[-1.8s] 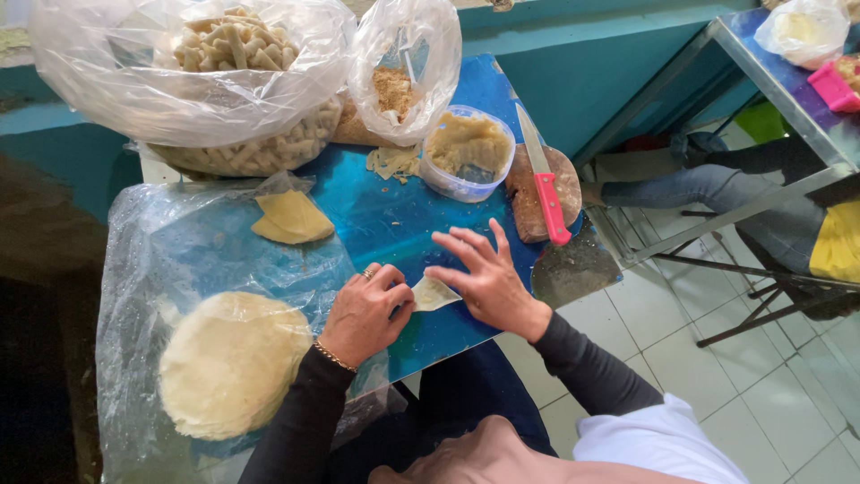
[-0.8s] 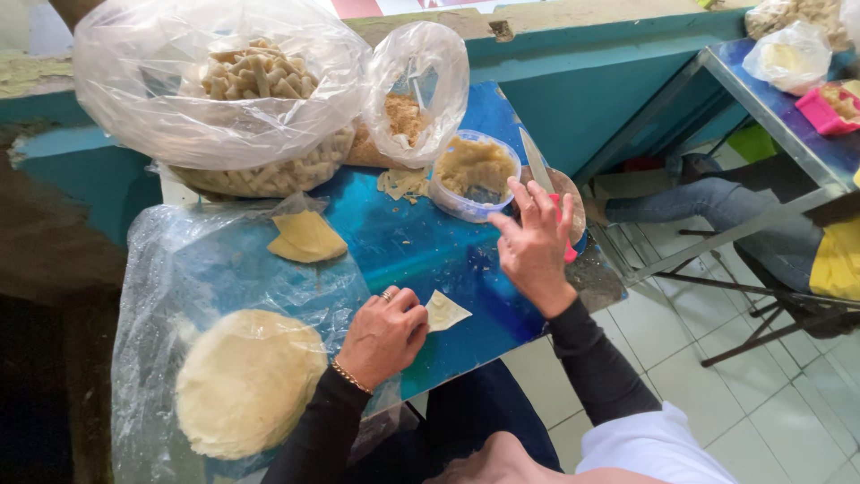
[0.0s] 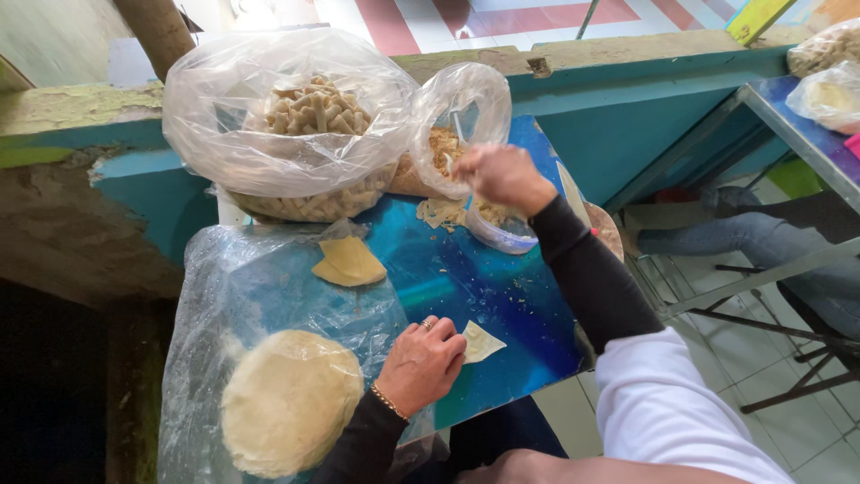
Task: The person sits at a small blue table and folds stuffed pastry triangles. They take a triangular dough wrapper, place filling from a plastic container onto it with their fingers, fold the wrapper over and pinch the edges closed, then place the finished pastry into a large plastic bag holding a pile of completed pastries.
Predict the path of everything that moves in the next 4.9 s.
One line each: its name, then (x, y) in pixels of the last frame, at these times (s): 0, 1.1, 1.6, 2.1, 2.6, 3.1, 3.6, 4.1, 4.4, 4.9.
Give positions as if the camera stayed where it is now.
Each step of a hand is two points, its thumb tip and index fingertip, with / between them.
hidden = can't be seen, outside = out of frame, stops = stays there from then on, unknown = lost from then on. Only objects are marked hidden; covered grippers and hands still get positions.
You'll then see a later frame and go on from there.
small plastic spoon: (449, 164) hidden hidden (456, 141) (474, 173) (492, 335) stops
left hand: (461, 355)/(452, 354) (460, 355)/(454, 353) (459, 354)/(452, 353) (458, 353)/(451, 353) (460, 356)/(452, 353) (459, 361)/(454, 348) (460, 367)/(474, 350) (467, 370)/(480, 357) (463, 368)/(473, 352) (463, 367)/(466, 357)
right hand: (459, 175)/(458, 181) (439, 131)/(440, 128) (452, 137)/(449, 133) (461, 139)/(455, 142) (505, 163)/(492, 164) (520, 320)/(509, 320) (518, 330)/(509, 323) (519, 331)/(509, 324) (520, 335)/(510, 325) (519, 325)/(510, 319)

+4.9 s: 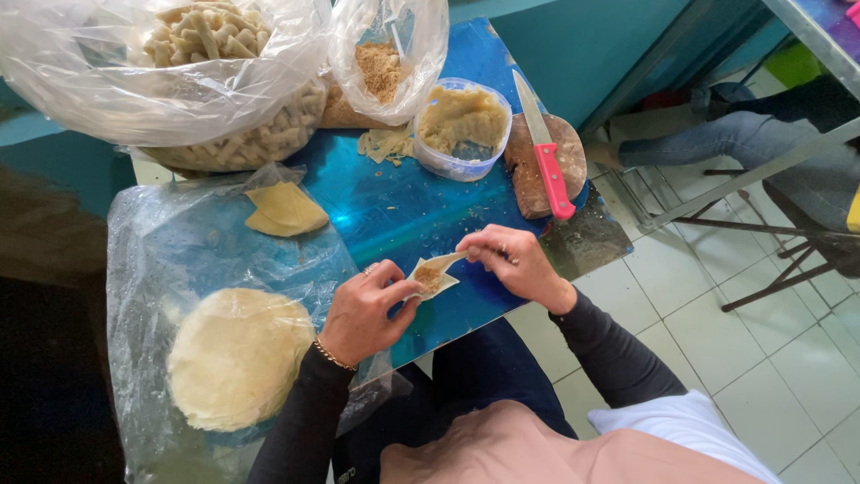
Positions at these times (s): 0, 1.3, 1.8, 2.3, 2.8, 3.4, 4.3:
triangular dough wrapper: (431, 280) (425, 282) (424, 281) (423, 274) (424, 274) (420, 271) (418, 266)
small plastic spoon: (442, 263) (395, 86) stops
left hand: (414, 300)/(415, 290) (404, 295)/(395, 294) (415, 298)/(411, 286) (416, 294)/(417, 286) (420, 277)/(413, 265) (416, 284)/(410, 279) (417, 276)/(412, 270)
right hand: (473, 252)/(463, 247) (452, 285)/(459, 279) (439, 296)/(435, 273) (430, 305)/(424, 282) (430, 278)/(432, 270) stops

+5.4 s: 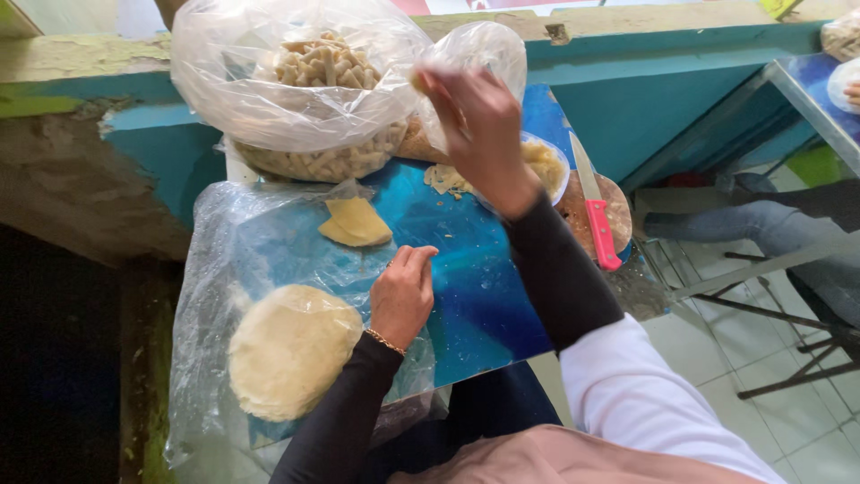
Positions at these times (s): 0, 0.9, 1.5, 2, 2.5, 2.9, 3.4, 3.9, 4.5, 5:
triangular dough wrapper: hidden (407, 227) (474, 293) (481, 308) stops
small plastic spoon: hidden hidden hidden hidden hidden hidden hidden hidden (475, 113) (502, 208)
left hand: (428, 263)/(433, 251) (386, 238)/(368, 214) (454, 301)/(460, 296) (464, 318)/(461, 315) (457, 316)/(459, 313) (457, 317)/(458, 314) (457, 317)/(457, 313) (463, 312)/(457, 312) (460, 310)/(457, 308) (457, 308)/(455, 303)
right hand: (431, 89)/(424, 70) (421, 215)/(415, 222) (498, 298)/(486, 291) (543, 224)/(546, 200) (513, 268)/(488, 259) (495, 300)/(462, 281) (515, 297)/(489, 286) (479, 130)/(491, 119) (494, 101)/(489, 107) (535, 203)/(530, 205)

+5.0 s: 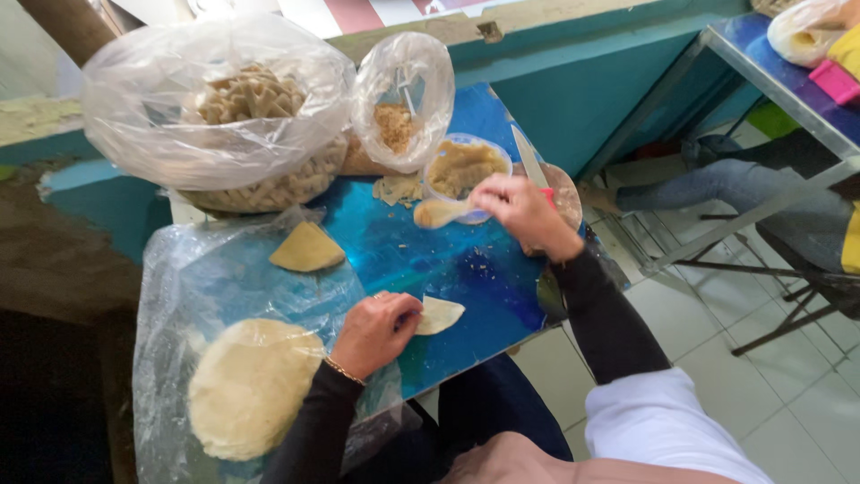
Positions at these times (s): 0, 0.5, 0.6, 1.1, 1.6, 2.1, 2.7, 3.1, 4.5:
small plastic spoon: (446, 211) (452, 302) (453, 302) (452, 304) (452, 304) (450, 304) (419, 119) (390, 141) (390, 141)
left hand: (417, 315)/(415, 311) (432, 315)/(424, 293) (436, 315)/(428, 287) (436, 318)/(436, 282) (422, 324)/(427, 305) (420, 325)/(423, 311) (422, 332)/(429, 317) (416, 336)/(405, 327) (432, 328)/(425, 321)
right hand: (480, 200)/(476, 203) (483, 295)/(476, 286) (485, 298)/(475, 289) (495, 305)/(475, 292) (498, 304)/(476, 291) (492, 301)/(473, 291) (440, 120)/(431, 111) (453, 300)/(458, 294) (455, 323)/(444, 313)

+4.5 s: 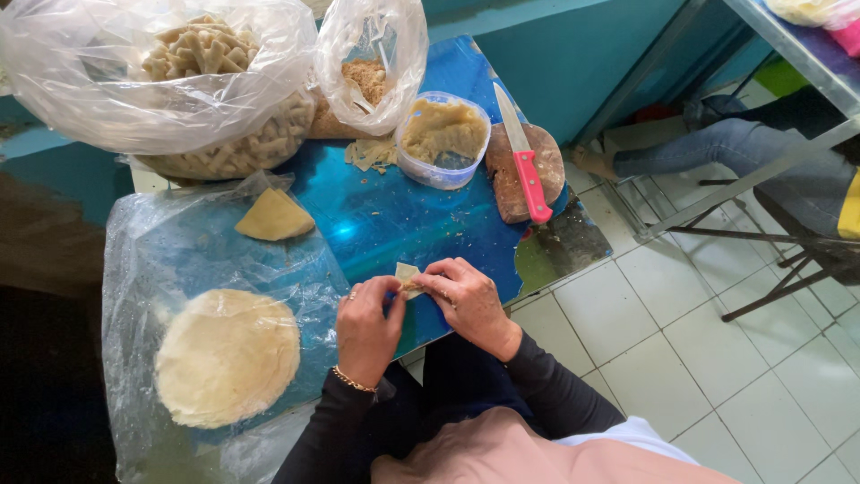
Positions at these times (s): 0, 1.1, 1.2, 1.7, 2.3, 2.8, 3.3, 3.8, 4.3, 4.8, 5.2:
triangular dough wrapper: (408, 281) (403, 274) (402, 275) (399, 271) (394, 268) (390, 258) hidden hidden hidden hidden hidden
triangular dough wrapper: hidden hidden hidden hidden hidden hidden hidden hidden (290, 206) (332, 169) (404, 275)
left hand: (404, 294)/(397, 288) (398, 269)/(390, 261) (400, 275)/(395, 269) (398, 270)/(396, 270) (395, 271)/(390, 261) (389, 256)/(385, 262) (330, 237)/(350, 238) (271, 253)/(277, 240) (305, 235)/(273, 209) (309, 242)/(279, 214) (381, 270)/(379, 255)
right hand: (428, 290)/(417, 279) (413, 284)/(410, 276) (410, 278)/(408, 274) (405, 280)/(408, 270) (410, 277)/(396, 259) (398, 264)/(394, 251) (298, 104)/(254, 65) (280, 231)/(261, 215) (289, 200)/(287, 195) (343, 148)/(335, 150) (435, 294)/(413, 282)

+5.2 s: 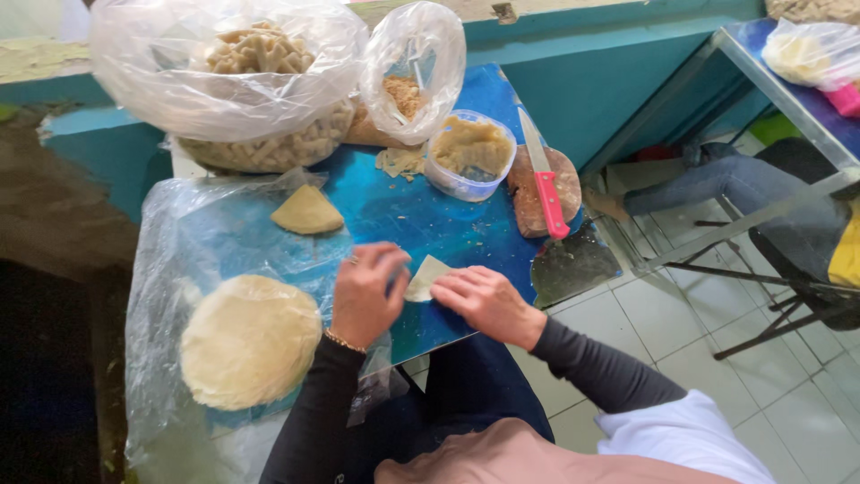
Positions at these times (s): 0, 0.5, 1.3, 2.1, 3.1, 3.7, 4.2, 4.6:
triangular dough wrapper: (426, 280) (442, 280) stops
left hand: (404, 273)/(404, 258) (423, 304)/(425, 291) stops
right hand: (454, 300)/(435, 287) (458, 202)/(456, 172) (457, 192)/(460, 178) (452, 271)/(429, 261) (465, 256)/(441, 250) (479, 168)/(470, 152) (406, 112)/(412, 103) (412, 89)/(410, 93)

